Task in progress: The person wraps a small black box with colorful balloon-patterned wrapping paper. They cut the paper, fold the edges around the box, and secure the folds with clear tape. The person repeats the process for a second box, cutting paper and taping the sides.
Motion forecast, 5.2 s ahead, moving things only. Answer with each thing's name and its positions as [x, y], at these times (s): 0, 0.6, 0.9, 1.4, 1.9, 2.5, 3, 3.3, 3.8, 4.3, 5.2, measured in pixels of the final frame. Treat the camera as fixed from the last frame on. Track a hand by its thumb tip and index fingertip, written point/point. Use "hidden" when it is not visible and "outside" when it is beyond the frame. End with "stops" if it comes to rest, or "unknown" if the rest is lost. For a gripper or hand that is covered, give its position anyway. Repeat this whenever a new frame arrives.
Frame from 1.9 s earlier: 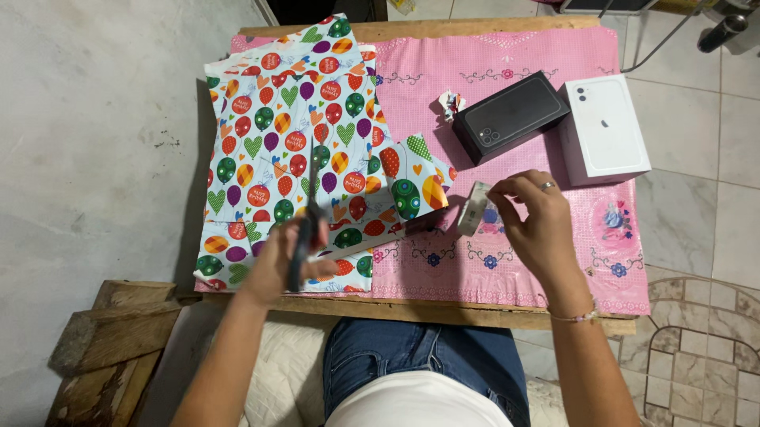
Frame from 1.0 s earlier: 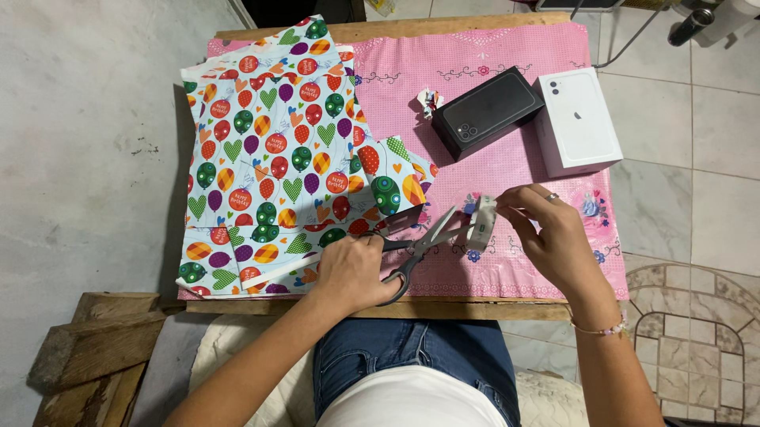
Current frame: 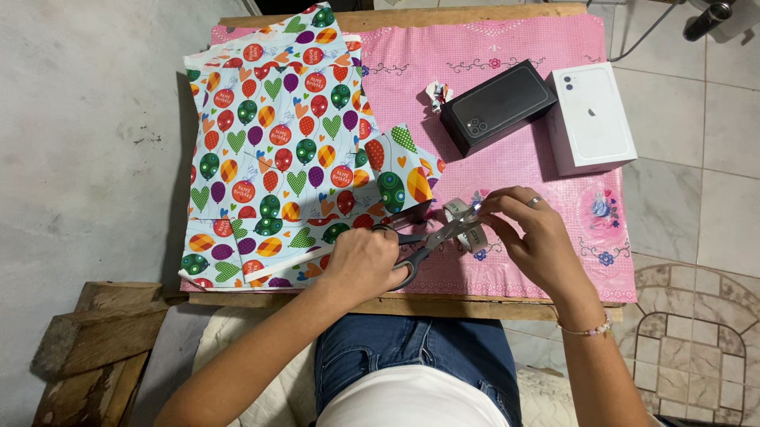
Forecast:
black-handled scissors: [432, 240] [428, 239] [427, 240] [340, 173] [323, 186] [317, 188] stops
roll of clear tape: [465, 225] [465, 225] [499, 250] stops
piece of clear tape: hidden hidden [502, 195] [516, 168] [515, 155] [490, 132] [476, 135] [476, 116] [488, 106] [495, 99] [467, 125]
left hand: [410, 263]/[382, 253] [398, 260]/[381, 252] [398, 266]/[379, 252] [353, 213]/[326, 218] [328, 196]/[310, 188] [416, 226]/[406, 181] [393, 201]/[404, 170] [395, 201]/[399, 153] [399, 202]/[373, 147] [408, 214]/[371, 149] [410, 202]/[378, 143]
right hand: [485, 223]/[482, 211] [482, 223]/[481, 211] [519, 197]/[519, 187] [533, 188]/[528, 174] [518, 182]/[525, 161] [468, 183]/[499, 148] [413, 201]/[481, 154] [413, 181]/[477, 128] [413, 178]/[492, 121] [410, 179]/[494, 115] [420, 184]/[469, 134]

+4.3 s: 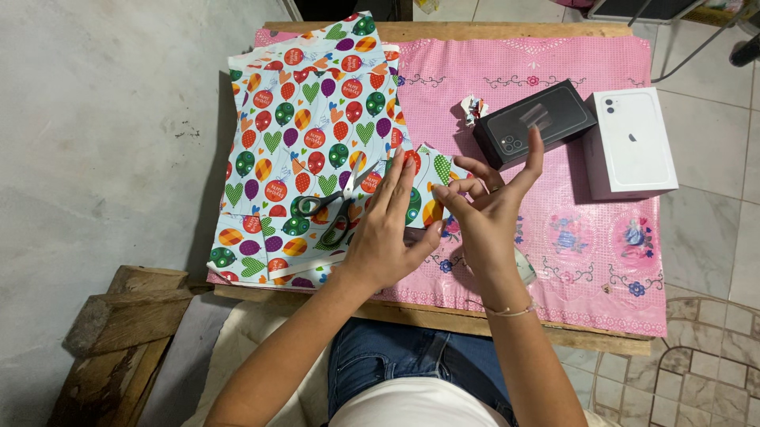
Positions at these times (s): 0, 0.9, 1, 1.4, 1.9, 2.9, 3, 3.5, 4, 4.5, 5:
partly wrapped black box: [425, 191] [424, 190] [424, 192] [423, 192] [424, 191] [439, 239] [433, 240] [424, 246] [424, 245] stops
piece of clear tape: [534, 117] [503, 141] [502, 137] [497, 139] [480, 158] [473, 127] [472, 132] [467, 154] [458, 162] [448, 170] [439, 177]
left hand: [437, 226]/[405, 159] [439, 214]/[412, 154] [441, 216]/[413, 153] [442, 229]/[410, 156] [436, 210]/[414, 155] [417, 197]/[437, 147] [413, 191]/[429, 156] [409, 209]/[417, 183] [415, 220]/[407, 187] [412, 214]/[409, 191] [412, 212]/[412, 195]
right hand: [440, 191]/[532, 133] [450, 197]/[503, 149] [447, 195]/[501, 147] [445, 203]/[498, 148] [461, 204]/[482, 169] [441, 191]/[475, 135] [438, 191]/[475, 141] [426, 200]/[466, 164] [424, 196]/[468, 171] [426, 197]/[455, 180] [450, 174]/[453, 175]

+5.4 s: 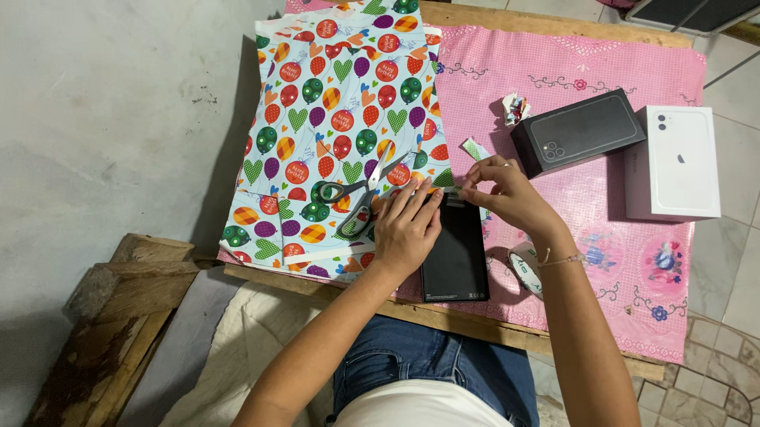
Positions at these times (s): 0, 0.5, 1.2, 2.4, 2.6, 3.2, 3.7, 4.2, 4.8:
partly wrapped black box: [454, 249] [454, 248] [453, 248] [454, 247] [455, 247] [453, 247] [446, 239] [440, 211] [461, 203]
left hand: [437, 212]/[440, 193] [436, 210]/[439, 193] [436, 211]/[439, 193] [436, 211]/[438, 193] [436, 211]/[438, 193] [436, 210]/[439, 191] [414, 216]/[401, 193] [438, 213]/[422, 185] [475, 238]/[440, 184]
right hand: [463, 196]/[466, 194] [461, 196]/[466, 188] [451, 192]/[470, 188] [449, 189]/[477, 200] [448, 199]/[481, 199] [447, 226]/[457, 178] [419, 258]/[487, 191] [426, 256]/[488, 183] [444, 246]/[499, 182]

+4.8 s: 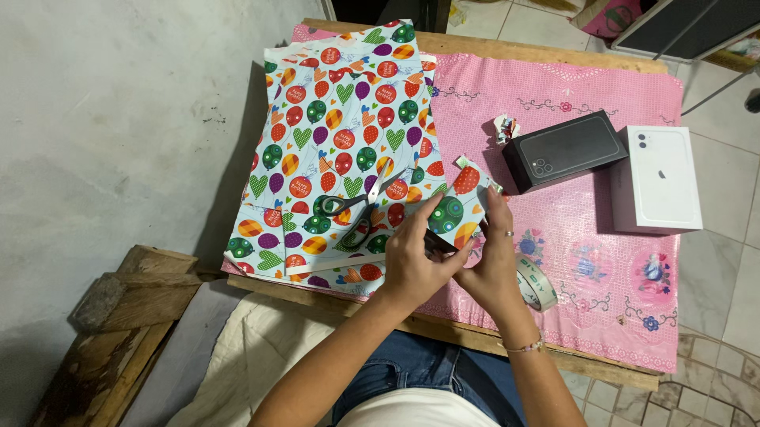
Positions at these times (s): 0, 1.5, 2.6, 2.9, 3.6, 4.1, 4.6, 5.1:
partly wrapped black box: [457, 211] [468, 244] [431, 220] [439, 226] [474, 237] [484, 212] [468, 213] [460, 214]
left hand: [472, 244]/[438, 193] [465, 247]/[446, 211] [404, 232]/[382, 160] [407, 239]/[405, 187] [415, 189]/[441, 221] [413, 220]/[413, 180] [371, 203]/[369, 178] [351, 238]/[347, 201]
right hand: [442, 253]/[493, 191] [510, 199]/[485, 196] [452, 259]/[467, 213] [454, 255]/[460, 204] [486, 274]/[505, 202] [486, 239]/[518, 200] [472, 250]/[499, 184] [466, 242]/[486, 225]

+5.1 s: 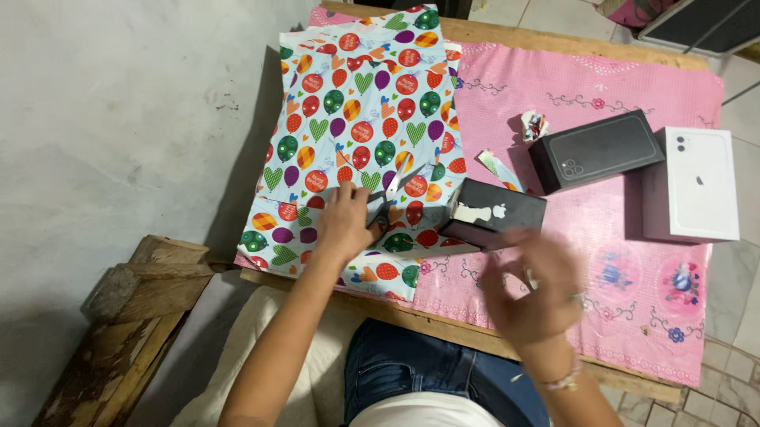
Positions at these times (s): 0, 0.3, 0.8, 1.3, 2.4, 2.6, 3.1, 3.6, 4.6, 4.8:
black-handled scissors: [388, 198] [383, 200] [345, 183] [366, 163] [332, 201] [343, 205] stops
partly wrapped black box: [495, 216] [495, 216] [495, 216] [495, 216] [495, 216] [495, 216] [495, 216] [495, 216] [473, 216] [481, 211]
narrow scrap of wrapping paper: [500, 170] [500, 170] [500, 170] [500, 170] [500, 170] [500, 170] [500, 170] [467, 182] [504, 172] [504, 172]
left hand: [366, 234]/[363, 196] [373, 229]/[364, 207] [366, 204]/[355, 178] [362, 181]/[359, 177] [334, 228]/[321, 190] [334, 200]/[338, 191] [344, 169]/[339, 167] [455, 153]/[467, 141] [456, 246]/[435, 166] [431, 234]/[421, 166]
right hand: [495, 248]/[519, 232] [389, 260]/[390, 235] [386, 240]/[412, 204] [387, 216]/[391, 191] [373, 202]/[367, 185] [374, 216]/[364, 196] [513, 229]/[500, 205] [497, 219]/[479, 203] [473, 249]/[505, 174] [478, 238]/[492, 179]

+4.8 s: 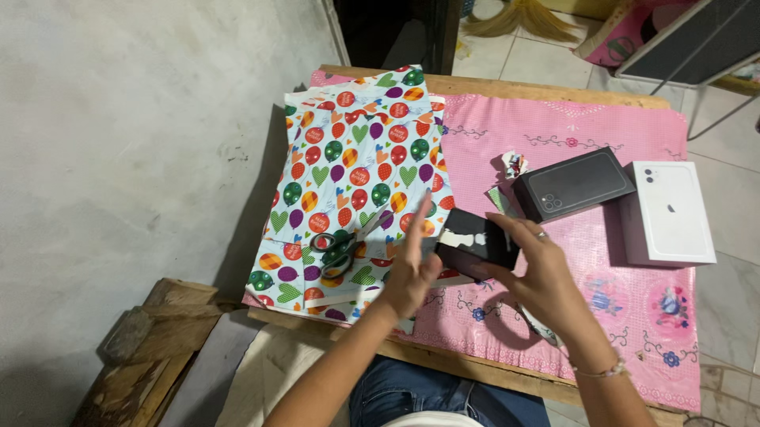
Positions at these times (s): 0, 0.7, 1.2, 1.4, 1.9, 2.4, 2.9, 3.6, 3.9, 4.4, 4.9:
black-handled scissors: [353, 240] [369, 241] [366, 242] [365, 238] [344, 267] [364, 293] [376, 287] stops
partly wrapped black box: [477, 243] [492, 250] stops
balloon-patterned wrapping paper sheet: [360, 181] [360, 181] [360, 181] [346, 180] [345, 184] [341, 187] [353, 184] stops
left hand: [429, 263]/[422, 201] [349, 260]/[350, 242] [358, 263]/[352, 247] [355, 263]/[351, 246] [345, 292]/[355, 294] [367, 320]/[367, 320] [380, 312]/[381, 311] stops
right hand: [475, 269]/[487, 213] [480, 249]/[489, 225] [408, 263]/[433, 245] [412, 243]/[434, 234] [419, 240]/[418, 231] [403, 246]/[407, 219] [402, 249]/[409, 221] stops

